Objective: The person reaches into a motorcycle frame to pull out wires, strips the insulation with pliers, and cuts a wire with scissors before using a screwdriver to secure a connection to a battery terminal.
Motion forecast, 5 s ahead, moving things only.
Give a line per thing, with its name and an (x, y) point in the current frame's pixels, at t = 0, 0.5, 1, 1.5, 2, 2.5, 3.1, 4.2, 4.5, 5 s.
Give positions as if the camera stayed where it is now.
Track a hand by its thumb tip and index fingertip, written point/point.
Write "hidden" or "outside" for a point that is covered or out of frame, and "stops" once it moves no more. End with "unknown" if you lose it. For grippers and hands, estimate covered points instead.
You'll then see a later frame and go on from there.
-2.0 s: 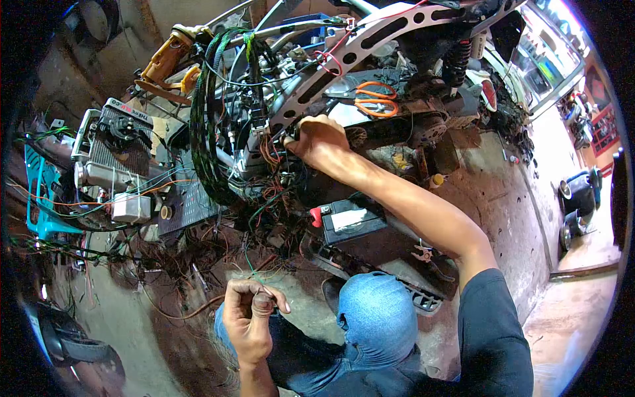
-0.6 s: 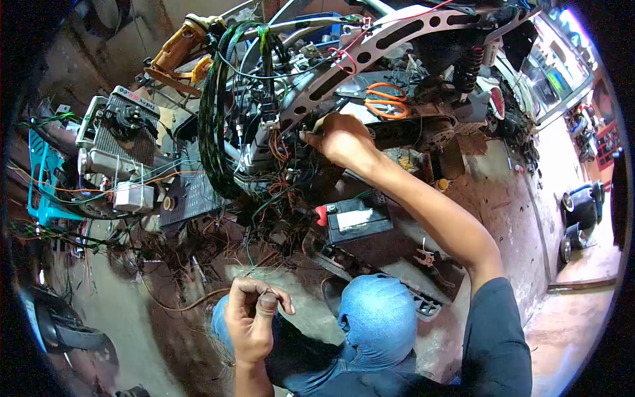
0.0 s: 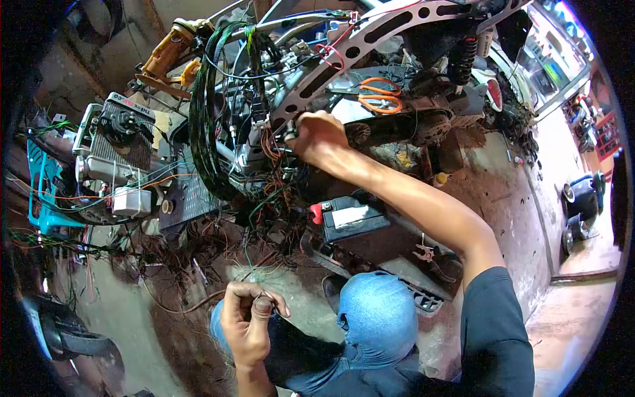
thin green wire: (246, 254) (247, 252) (246, 253) (246, 253) (248, 253) (247, 252) (250, 251) (249, 253) (250, 253) (232, 258)
left hand: (265, 297)/(258, 296) (271, 292)/(264, 292) (272, 297)/(266, 294) (271, 294)/(265, 294) (275, 294)/(269, 295) (276, 295)/(270, 296) (279, 292)/(272, 294) (279, 296)/(273, 296) (280, 294)/(273, 294) (277, 290)/(273, 291)
right hand: (287, 138)/(304, 133) (292, 135)/(305, 133) (289, 134)/(303, 132) (291, 129)/(305, 132) (288, 137)/(305, 136) (288, 135)/(305, 133) (288, 137)/(302, 132) (288, 136)/(305, 132) (291, 131)/(309, 128) (304, 236)/(303, 216)

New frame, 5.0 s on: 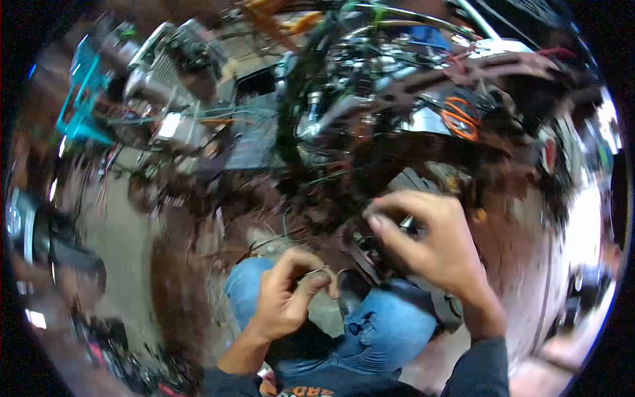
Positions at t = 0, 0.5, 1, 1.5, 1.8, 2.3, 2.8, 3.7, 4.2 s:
thin green wire: (285, 225) (243, 240) (291, 215) hidden hidden hidden (291, 209) (295, 219) (295, 223)
left hand: (323, 273)/(317, 272) (298, 277)/(296, 269) (270, 278)/(266, 272) (255, 261)/(258, 255) (256, 242)/(256, 240) (282, 229)/(286, 235) (278, 228)/(284, 237) (273, 243)/(276, 250) (270, 252)/(273, 253)
right hand: (375, 228)/(377, 208) (298, 299)/(286, 252) (288, 302)/(282, 251) (308, 281)/(314, 236) (302, 262)/(308, 242) (403, 129)/(405, 121) (364, 121)/(375, 117) (374, 135)/(389, 138) (376, 134)/(389, 142)

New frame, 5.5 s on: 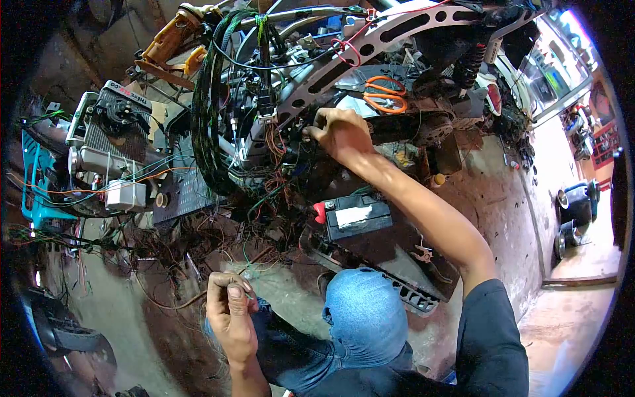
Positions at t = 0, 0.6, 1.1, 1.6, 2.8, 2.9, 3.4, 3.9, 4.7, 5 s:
pliers with teal and yellow handles: (428, 257) (428, 257) (428, 257) (428, 257) (428, 257) (428, 257) (428, 257) (428, 257) (365, 262) (252, 281)
thin green wire: (245, 250) (244, 251) (246, 253) (246, 253) (243, 246) (243, 247) (227, 254) (265, 251) (232, 260) (214, 286)
left hand: (235, 283)/(238, 289) (232, 287)/(238, 291) (233, 288)/(237, 291) (235, 287)/(238, 288) (257, 272)/(260, 274) (258, 273)/(262, 275) (253, 276)/(254, 274) (248, 269)/(251, 269) (247, 276)/(239, 284) (210, 298)/(206, 301)
right hand: (309, 130)/(321, 125) (315, 138)/(305, 131) (328, 151)/(313, 145) (324, 151)/(307, 139) (313, 279)/(292, 251) (291, 300)/(256, 264) (271, 277)/(265, 263) (430, 270)/(439, 240) (345, 283)/(335, 210) (256, 306)/(220, 252)

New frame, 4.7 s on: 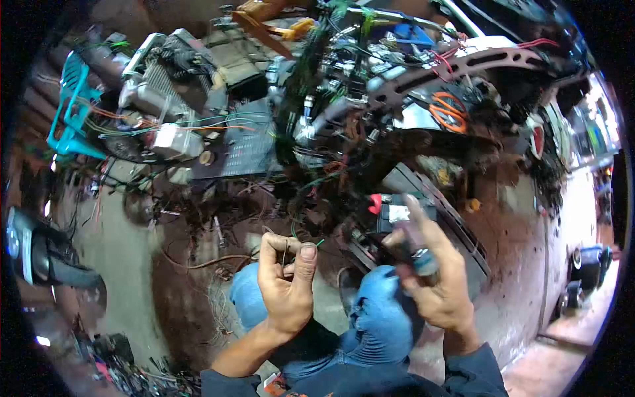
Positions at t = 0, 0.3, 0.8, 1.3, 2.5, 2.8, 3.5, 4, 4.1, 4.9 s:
pliers with teal and yellow handles: (421, 254) (311, 251) (309, 255) (315, 259) (354, 234) (348, 227) (328, 247) (322, 257) (325, 262) (292, 239)
thin green wire: (294, 226) (268, 248) (275, 216) (298, 211) (287, 223) (268, 228) (289, 219) (291, 224) (296, 226) (284, 234)
left hand: (307, 245)/(294, 251) (261, 259)/(253, 262) (275, 248)/(268, 249) (283, 249)/(286, 247) (236, 237)/(246, 235) (238, 234)/(252, 246) (276, 236)/(286, 232) (281, 246)/(286, 239) (286, 246)/(285, 237) (246, 219)/(258, 244)
right hand: (399, 270)/(410, 200) (309, 276)/(291, 214) (304, 281)/(286, 229) (313, 275)/(309, 243) (304, 239)/(315, 219) (305, 238)/(309, 230) (329, 262)/(314, 220) (328, 268)/(313, 236) (326, 271)/(314, 241) (298, 255)/(298, 219)

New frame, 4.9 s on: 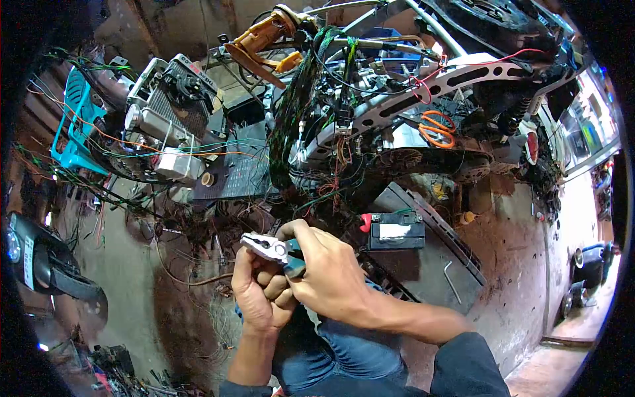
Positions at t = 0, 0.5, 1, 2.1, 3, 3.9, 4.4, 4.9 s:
pliers with teal and yellow handles: (286, 257) (319, 243) (359, 247) (308, 270) (404, 197) (464, 280) (450, 289) (449, 288)
thin green wire: (278, 252) (272, 256) (278, 258) (271, 247) (260, 262) (248, 258) (238, 259) (214, 263)
left hand: (244, 239)/(254, 261) (218, 243)/(228, 268) (234, 252)/(248, 276) (261, 269)/(278, 274) (214, 261)/(221, 280) (328, 286)/(321, 288) (290, 282)/(286, 287) (165, 254)/(178, 247)
right hand: (291, 271)/(290, 238) (271, 246)/(287, 226) (327, 252)/(327, 223) (307, 285)/(284, 239) (356, 196)/(363, 190) (451, 293)/(464, 269) (452, 281)/(462, 266) (285, 275)/(276, 278)

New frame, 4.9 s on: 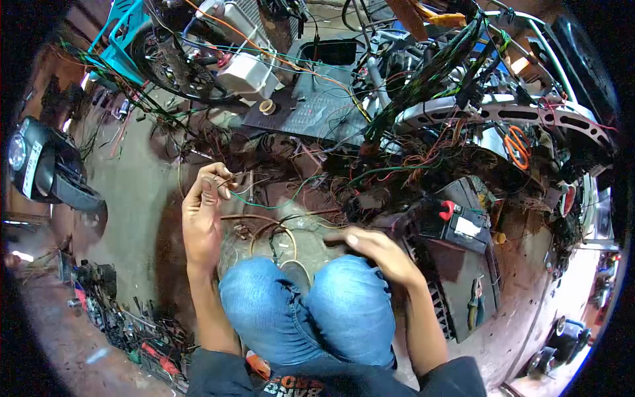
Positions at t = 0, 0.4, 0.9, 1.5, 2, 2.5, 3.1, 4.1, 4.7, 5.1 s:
thin green wire: (273, 206) (255, 218) (258, 220) (256, 190) hidden hidden hidden hidden hidden hidden
small black battery with white label: hidden hidden (313, 159) (323, 231) (358, 268) (346, 280) (349, 285) (482, 306) (477, 281) (480, 278)
small flat metal tool: hidden hidden hidden (333, 215) (366, 248) (345, 262) hidden hidden hidden hidden
left hand: (209, 180)/(228, 175) (199, 215)/(211, 205) (209, 207)/(223, 210) (199, 165)/(211, 158) (249, 180)/(258, 185) (248, 229)/(254, 216) (312, 246)/(308, 243) (303, 180)/(305, 175) (255, 176)/(254, 167) (285, 121)/(279, 108)
right hand: (349, 241)/(332, 241) (307, 174)/(313, 171) (299, 158)/(312, 154) (328, 254)/(339, 202) (363, 292)/(371, 228) (358, 296)/(348, 248) (364, 300)/(349, 253) (473, 328)/(506, 285) (485, 299)/(493, 265) (488, 292)/(493, 262)

